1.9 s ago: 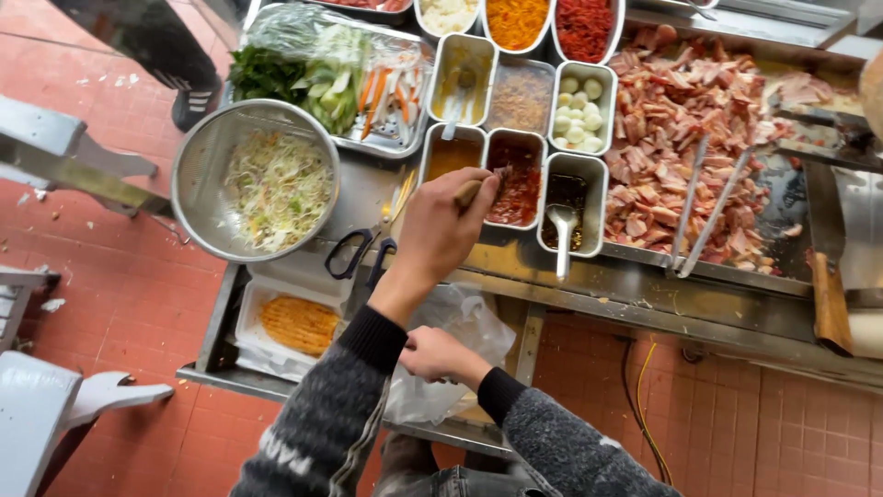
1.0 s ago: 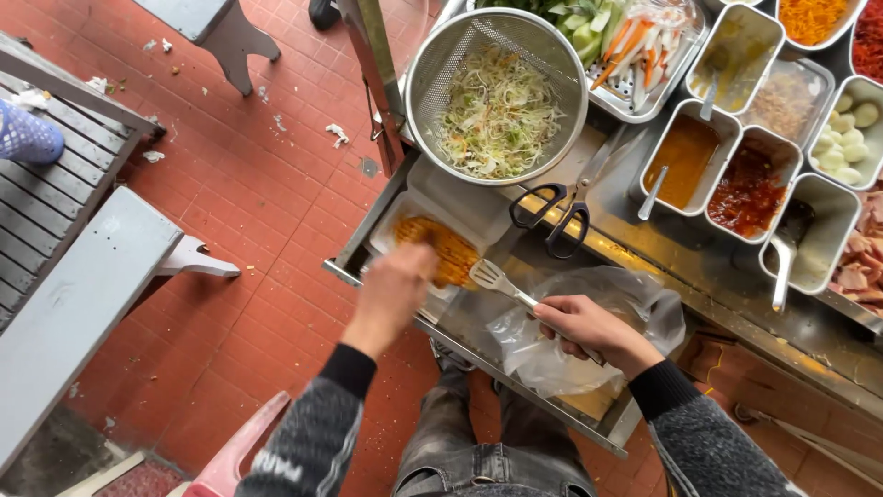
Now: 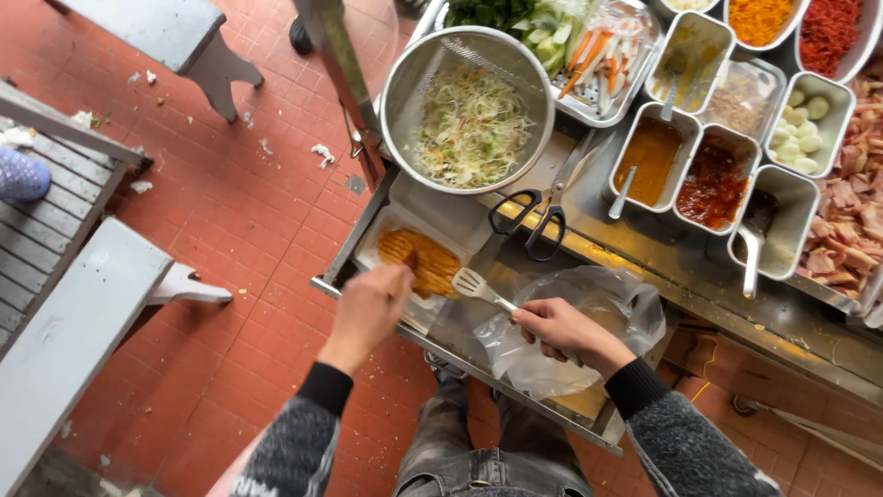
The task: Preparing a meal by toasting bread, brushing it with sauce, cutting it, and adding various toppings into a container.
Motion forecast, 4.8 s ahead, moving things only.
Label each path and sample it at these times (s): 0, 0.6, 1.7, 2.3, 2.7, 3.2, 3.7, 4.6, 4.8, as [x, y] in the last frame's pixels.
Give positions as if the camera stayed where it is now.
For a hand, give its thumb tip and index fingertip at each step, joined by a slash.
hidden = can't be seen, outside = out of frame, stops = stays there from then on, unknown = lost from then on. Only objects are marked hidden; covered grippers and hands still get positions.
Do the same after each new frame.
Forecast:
wooden-handled sauce brush: [406, 268] [736, 212] [712, 229] stops
dark-handled kitchen scissors: [548, 204] [548, 204] [548, 206] [392, 384] [415, 332] [411, 354] [398, 312] stops
slotted metal tongs: [508, 306] [490, 298] [527, 305] [521, 300] [515, 315] [524, 311] [534, 332] [556, 314] [545, 312]
sauce-coated toasted flat bread: [419, 262] [419, 262] [419, 262] [419, 262] [420, 258] [446, 255] [452, 273] [466, 278] [458, 280]
left hand: [415, 291]/[419, 284] [733, 231]/[754, 222] [517, 250]/[526, 185] [409, 411]/[414, 392] [433, 352]/[436, 348] [416, 388]/[425, 371] [407, 335]/[414, 333] [402, 341]/[396, 347] [405, 334]/[397, 343]
right hand: [516, 315]/[526, 337] [522, 303]/[531, 323] [526, 307]/[534, 328] [526, 297]/[513, 317] [519, 318]/[525, 343] [529, 315]/[527, 332] [540, 336]/[538, 353] [564, 316]/[570, 340] [553, 314]/[558, 336]

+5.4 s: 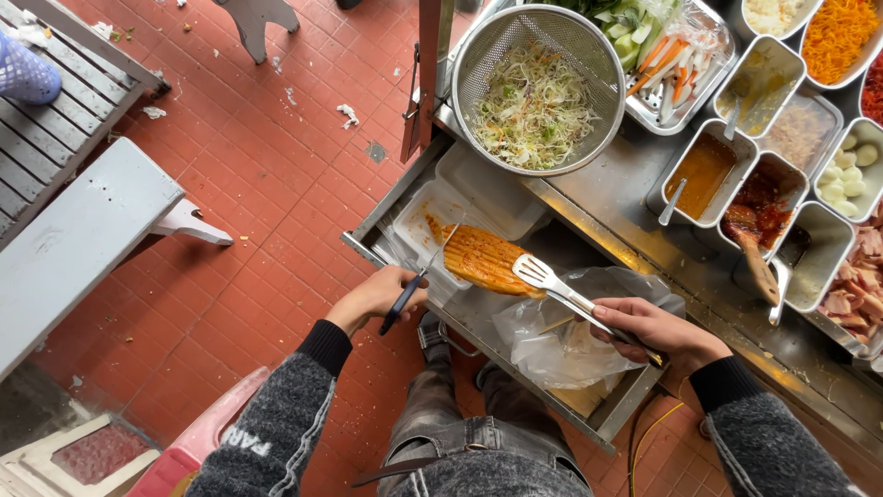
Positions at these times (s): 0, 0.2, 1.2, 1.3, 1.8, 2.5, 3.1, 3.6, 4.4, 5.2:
dark-handled kitchen scissors: [419, 276] [421, 277] [439, 296] [439, 295] [432, 292] [438, 290] [450, 297] [449, 286] [434, 277] [439, 288]
slotted metal tongs: [582, 305] [581, 307] [559, 315] [557, 314] [590, 310] [575, 304] [557, 313] [556, 299] [575, 300] [571, 296]
left hand: [430, 301]/[426, 301] [427, 303]/[426, 304] [453, 313]/[452, 323] [450, 312]/[450, 321] [438, 321]/[435, 321] [448, 308]/[446, 318] [459, 318]/[454, 326] [459, 308]/[460, 314] [433, 302]/[436, 301] [445, 317]/[437, 319]
right hand: [592, 310]/[583, 328] [592, 311]/[586, 329] [564, 318]/[557, 334] [561, 315]/[557, 332] [600, 317]/[589, 334] [579, 307]/[590, 334] [563, 318]/[553, 331] [561, 305]/[555, 321] [582, 305]/[581, 325] [578, 301]/[585, 323]

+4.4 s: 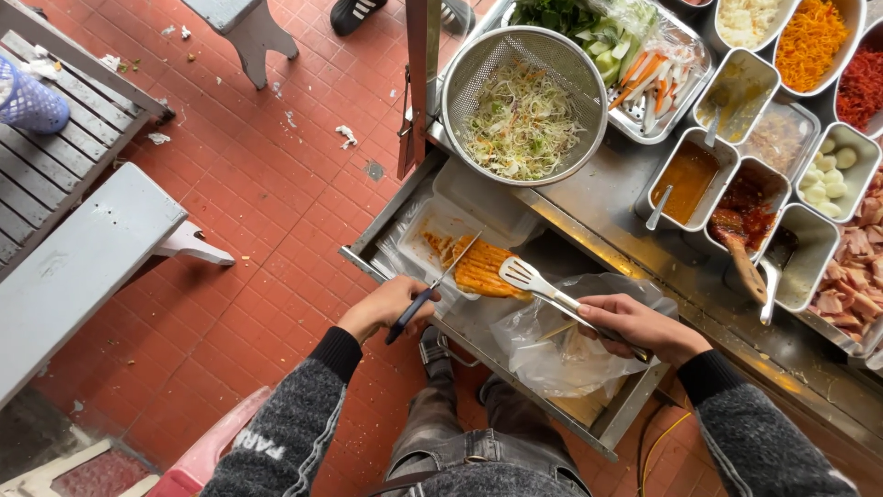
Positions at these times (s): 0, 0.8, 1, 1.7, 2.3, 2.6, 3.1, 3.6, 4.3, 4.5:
dark-handled kitchen scissors: [432, 289] [437, 300] [435, 299] [460, 308] [451, 299] [447, 307] [451, 306] [454, 315] [431, 296] [432, 297]
slotted metal tongs: [570, 306] [566, 303] [567, 301] [551, 313] [541, 302] [557, 310] [536, 317] [558, 308] stops
left hand: [431, 313]/[435, 313] [443, 328]/[436, 331] [437, 322]/[442, 325] [477, 334]/[468, 323] [462, 317]/[463, 316] [463, 325]/[460, 322] [464, 333]/[461, 327] [465, 339]/[467, 335] [435, 323]/[437, 321] [437, 318]/[441, 315]
right hand: [577, 311]/[576, 331] [572, 308]/[580, 330] [566, 301]/[585, 327] [558, 314]/[545, 318] [543, 305]/[534, 312] [561, 313]/[550, 320] [540, 317]/[536, 337] [565, 314]/[560, 328] [554, 307]/[568, 329] [554, 307]/[569, 332]

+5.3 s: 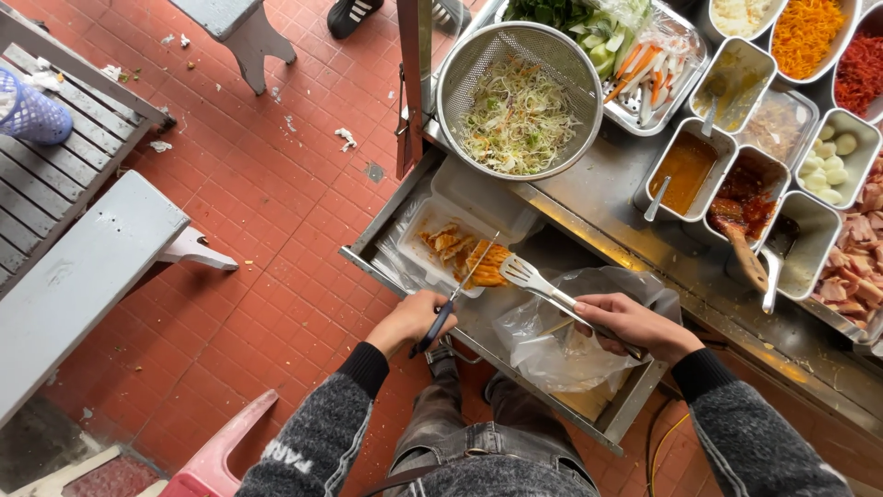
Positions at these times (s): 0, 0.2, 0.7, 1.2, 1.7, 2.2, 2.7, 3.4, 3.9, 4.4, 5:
dark-handled kitchen scissors: [451, 300] [444, 298] [455, 320] [454, 309] [458, 313] [450, 306] [440, 310] [425, 294] [413, 281] [421, 291] [446, 301]
slotted metal tongs: [567, 304] [558, 298] [558, 299] [532, 314] [555, 311] [528, 307] [552, 300] [524, 289] [504, 276] [530, 273] [531, 286]
sauce-coated toasted flat bread: [488, 265] [482, 265] [502, 242] [480, 258] [504, 254] [472, 254] [497, 249] [449, 250] stops
left hand: [456, 321]/[451, 324] [449, 319]/[452, 320] [471, 345]/[463, 335] [463, 331]/[465, 326] [469, 339]/[467, 330] [458, 325]/[462, 322] [450, 335]/[449, 328] [435, 316]/[435, 317] [424, 302]/[426, 306] [437, 308]/[436, 315] [454, 326]/[453, 316]
right hand: [573, 308]/[575, 330] [558, 299]/[571, 325] [567, 306]/[556, 309] [535, 318]/[525, 329] [561, 315]/[552, 317] [534, 310]/[526, 322] [561, 305]/[560, 323] [528, 293]/[540, 316] [503, 276]/[520, 300] [529, 275]/[537, 296] [528, 284]/[539, 308]

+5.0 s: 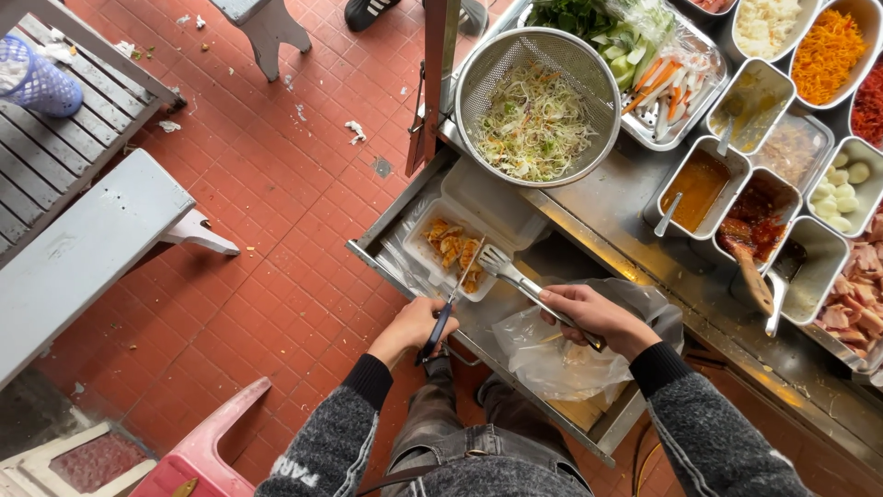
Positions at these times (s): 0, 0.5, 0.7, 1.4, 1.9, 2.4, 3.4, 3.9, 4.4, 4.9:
dark-handled kitchen scissors: [450, 302] [458, 309] [458, 303] [440, 317] [430, 293] [416, 292] [432, 307] [433, 315] [427, 310] [413, 335]
slotted metal tongs: [537, 294] [537, 310] [532, 301] [536, 323] [505, 296] [521, 272] [527, 279] [503, 282] [493, 298] [510, 273]
left hand: [456, 329]/[455, 318] [461, 332]/[465, 326] [463, 323]/[466, 319] [447, 340]/[450, 337] [402, 314]/[406, 294] [394, 307]/[396, 302] [438, 330]/[449, 322] [430, 334]/[462, 325] [427, 327]/[457, 316] [414, 360]/[429, 359]
right hand: [534, 292]/[544, 316] [539, 308]/[540, 329] [536, 305]/[533, 322] [540, 309]/[530, 337] [508, 330]/[529, 298] [511, 299]/[536, 268] [519, 307]/[542, 274] [500, 305]/[517, 266] [499, 324]/[517, 283] [520, 305]/[536, 267]

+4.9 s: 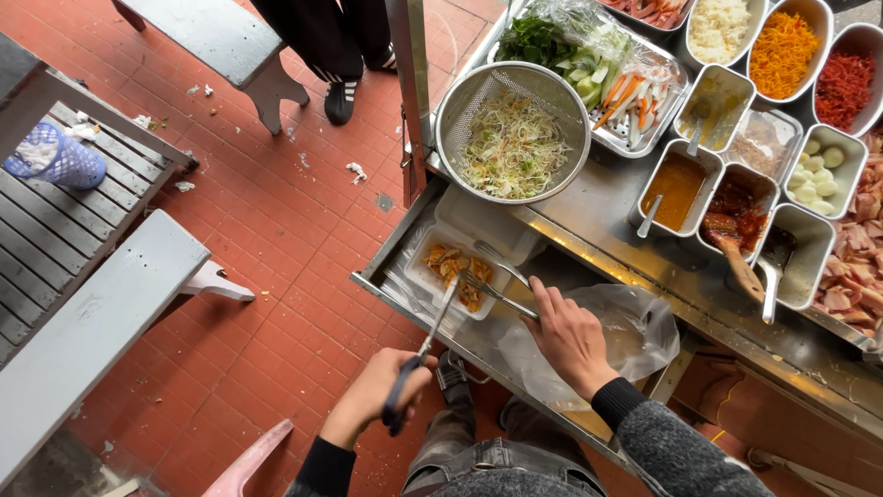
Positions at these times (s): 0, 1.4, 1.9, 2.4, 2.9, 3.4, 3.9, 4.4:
dark-handled kitchen scissors: [421, 355] [503, 277] [517, 290] [533, 298] [580, 288] [541, 280] [542, 291] [545, 298]
slotted metal tongs: [510, 287] [654, 347] outside outside outside outside [882, 202] outside
left hand: [424, 379]/[439, 377] [495, 303]/[484, 284] [504, 323]/[506, 289] [521, 336]/[525, 296] [563, 331]/[567, 290] [526, 311]/[536, 271] [534, 322]/[535, 285] [543, 326]/[533, 293]
right hand: [523, 318]/[534, 279] [664, 368]/[634, 385] [869, 313]/outside outside outside outside outside outside

